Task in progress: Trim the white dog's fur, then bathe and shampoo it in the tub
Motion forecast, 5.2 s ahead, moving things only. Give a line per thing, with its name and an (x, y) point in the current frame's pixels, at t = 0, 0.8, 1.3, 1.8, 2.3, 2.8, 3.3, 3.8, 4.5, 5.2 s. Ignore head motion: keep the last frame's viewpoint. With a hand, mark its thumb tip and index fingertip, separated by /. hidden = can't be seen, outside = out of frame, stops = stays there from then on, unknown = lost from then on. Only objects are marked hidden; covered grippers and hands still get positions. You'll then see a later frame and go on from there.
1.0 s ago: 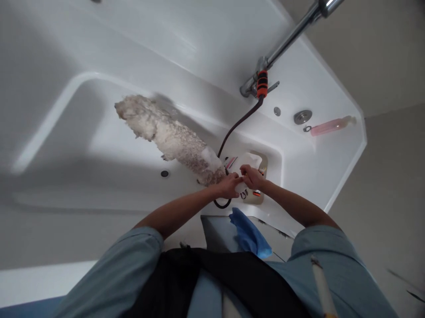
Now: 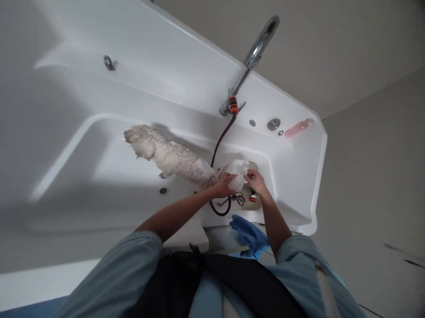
translucent white squeeze bottle with yellow nozzle: (238, 182) (234, 185) (236, 186) (206, 203) (205, 182) (208, 184) (189, 184) (197, 176) (212, 165) (227, 189)
left hand: (233, 192)/(237, 177) (231, 194)/(235, 181) (231, 198)/(236, 182) (216, 193)/(221, 169) (209, 162)/(205, 153) (178, 133)/(188, 138) (192, 152)/(195, 159) (186, 167)/(187, 169) (174, 159)/(179, 154) (185, 159)/(188, 159)

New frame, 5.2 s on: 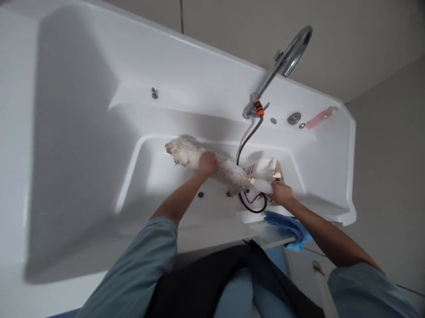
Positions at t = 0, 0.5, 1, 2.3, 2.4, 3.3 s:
translucent white squeeze bottle with yellow nozzle: (262, 185) (236, 169) (261, 189) (255, 187) (250, 184) (259, 186)
left hand: (220, 163)/(221, 163) (203, 155)/(203, 156) unknown
right hand: (268, 193)/(270, 187) (245, 174)/(246, 167) (267, 197)/(270, 190) (260, 196)/(264, 190) (256, 194)/(259, 187) (266, 198)/(264, 189)

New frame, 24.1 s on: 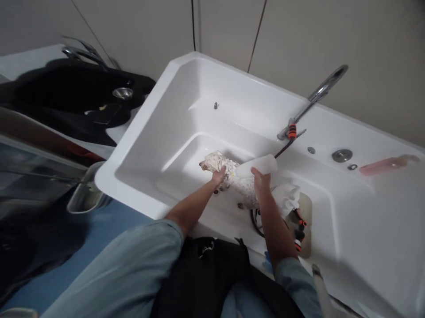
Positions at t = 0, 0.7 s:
translucent white squeeze bottle with yellow nozzle: (256, 168) (227, 200)
left hand: (225, 163)/(224, 166) (212, 168)/(213, 169)
right hand: (252, 167)/(257, 163) (221, 198)/(224, 187)

